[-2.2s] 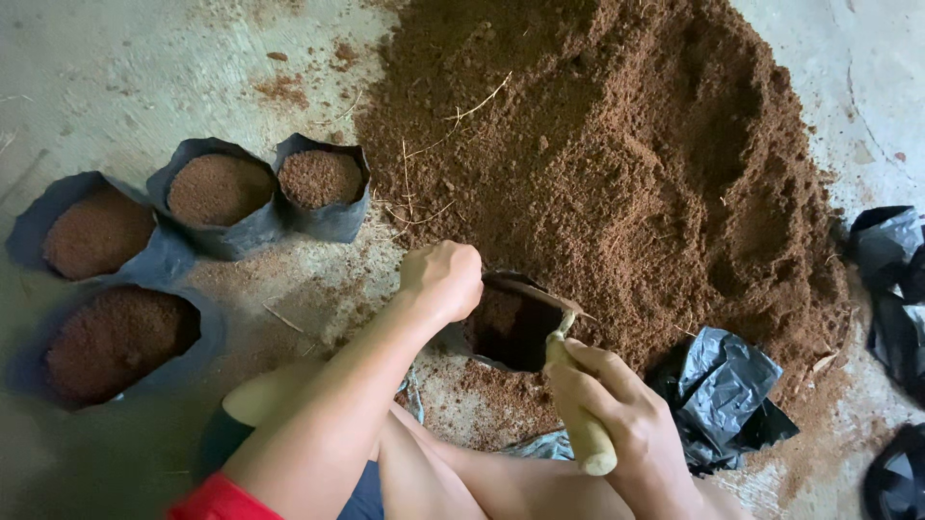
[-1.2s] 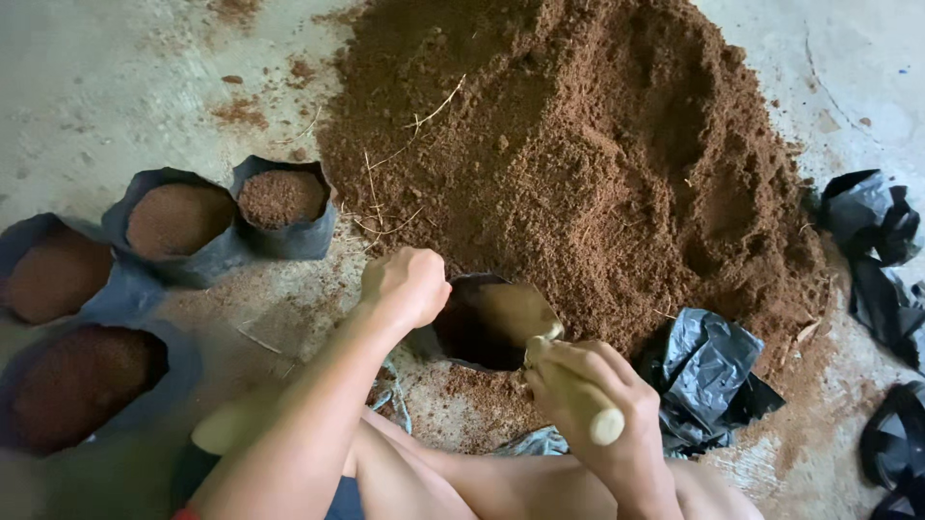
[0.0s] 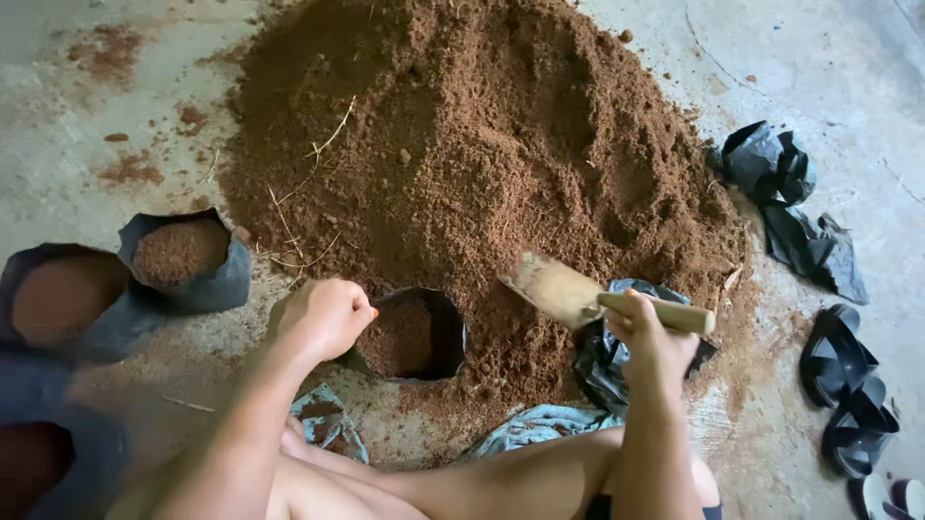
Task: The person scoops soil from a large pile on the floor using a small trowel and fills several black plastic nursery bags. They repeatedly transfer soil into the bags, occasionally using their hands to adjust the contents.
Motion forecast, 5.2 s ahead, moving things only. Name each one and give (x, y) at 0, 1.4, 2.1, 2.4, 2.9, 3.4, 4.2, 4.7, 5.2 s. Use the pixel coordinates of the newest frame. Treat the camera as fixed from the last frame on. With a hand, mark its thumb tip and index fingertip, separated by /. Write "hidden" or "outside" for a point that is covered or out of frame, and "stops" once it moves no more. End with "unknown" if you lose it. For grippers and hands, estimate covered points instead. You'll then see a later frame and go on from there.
small trowel with wooden handle: (600, 300) (596, 276) (537, 335) (498, 337) (455, 342) (462, 338) (430, 350) (412, 359) (586, 277)
left hand: (361, 321)/(359, 337) (366, 315)/(363, 334) (359, 318)/(341, 332) (345, 315)/(343, 327) (345, 317)/(346, 325) (344, 317)/(348, 326) (343, 321)/(345, 325) (341, 322)/(342, 331) (341, 313)/(342, 329)
right hand: (631, 289)/(640, 298) (631, 277)/(634, 293) (590, 327)/(592, 327) (518, 338)/(526, 324) (456, 352)/(473, 334) (459, 355)/(472, 333) (477, 398)/(424, 390) (459, 410)/(410, 399) (615, 295)/(622, 285)

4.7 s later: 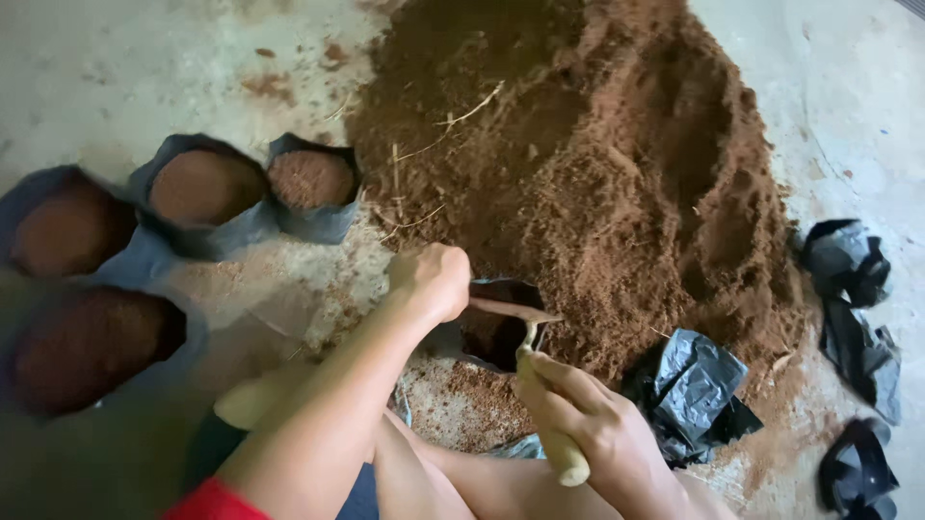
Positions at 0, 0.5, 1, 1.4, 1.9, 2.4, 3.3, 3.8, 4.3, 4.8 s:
small trowel with wooden handle: (528, 350) (704, 324) (697, 349) (692, 361) (663, 338) (675, 340) (610, 365) (602, 375) (597, 368) (606, 381)
left hand: (445, 292)/(442, 300) (451, 283)/(445, 299) (469, 279)/(443, 302) (468, 312)/(434, 319) (466, 348)/(453, 384) (479, 345)/(463, 361) (483, 328)/(459, 331) (473, 321)/(461, 325) stops
right hand: (560, 411)/(520, 386) (733, 350)/(739, 342) (750, 357)/(753, 373) (731, 363)/(722, 363) (684, 342)/(691, 344) (714, 347)/(711, 345) (629, 365)/(628, 353) (598, 383)/(605, 367) (601, 373)/(602, 360) (602, 382)/(615, 375)

